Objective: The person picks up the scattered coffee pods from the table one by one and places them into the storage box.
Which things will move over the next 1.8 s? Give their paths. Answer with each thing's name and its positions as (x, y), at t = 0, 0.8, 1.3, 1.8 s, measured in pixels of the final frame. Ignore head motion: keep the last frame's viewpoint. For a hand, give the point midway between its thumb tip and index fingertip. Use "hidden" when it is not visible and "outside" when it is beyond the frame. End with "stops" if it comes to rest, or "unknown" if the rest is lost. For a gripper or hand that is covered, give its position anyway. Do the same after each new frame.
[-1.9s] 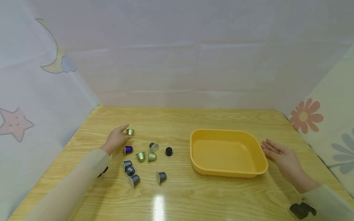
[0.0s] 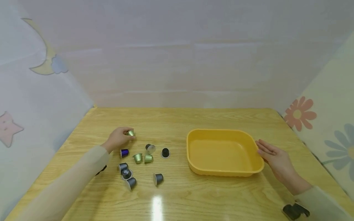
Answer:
green coffee pod: (131, 133) (140, 137) (153, 137) (162, 141)
left hand: (137, 133) (146, 137) (159, 138) (168, 141)

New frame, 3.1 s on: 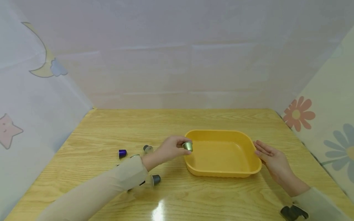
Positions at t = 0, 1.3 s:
green coffee pod: (188, 146) (204, 158)
left hand: (196, 148) (212, 161)

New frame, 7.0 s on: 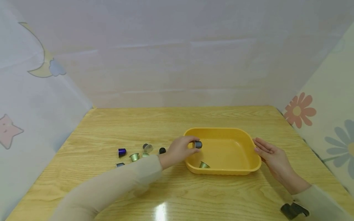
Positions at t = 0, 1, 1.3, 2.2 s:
dark gray coffee pod: (197, 145) (207, 147) (210, 148) (219, 157)
left hand: (204, 147) (213, 150) (216, 150) (225, 157)

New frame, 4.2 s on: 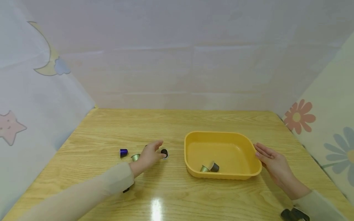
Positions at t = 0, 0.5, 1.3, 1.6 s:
black coffee pod: (164, 153) (164, 153) (167, 150) (169, 144)
left hand: (168, 149) (168, 150) (172, 148) (174, 142)

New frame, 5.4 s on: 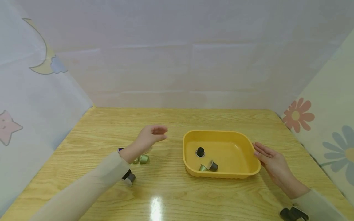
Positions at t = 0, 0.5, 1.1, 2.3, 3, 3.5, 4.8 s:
dark coffee pod with silver lid: hidden (146, 148) (146, 148) (147, 147) (150, 141) (158, 143) (176, 145)

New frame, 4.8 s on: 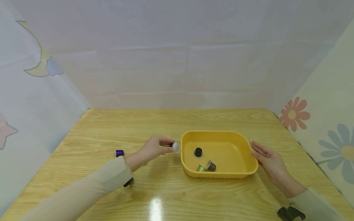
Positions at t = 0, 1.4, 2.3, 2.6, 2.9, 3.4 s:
dark coffee pod with silver lid: (174, 146) (206, 146) (220, 157) (222, 158) (226, 169) (226, 169)
left hand: (179, 146) (211, 147) (225, 159) (227, 159) (223, 159) (202, 148)

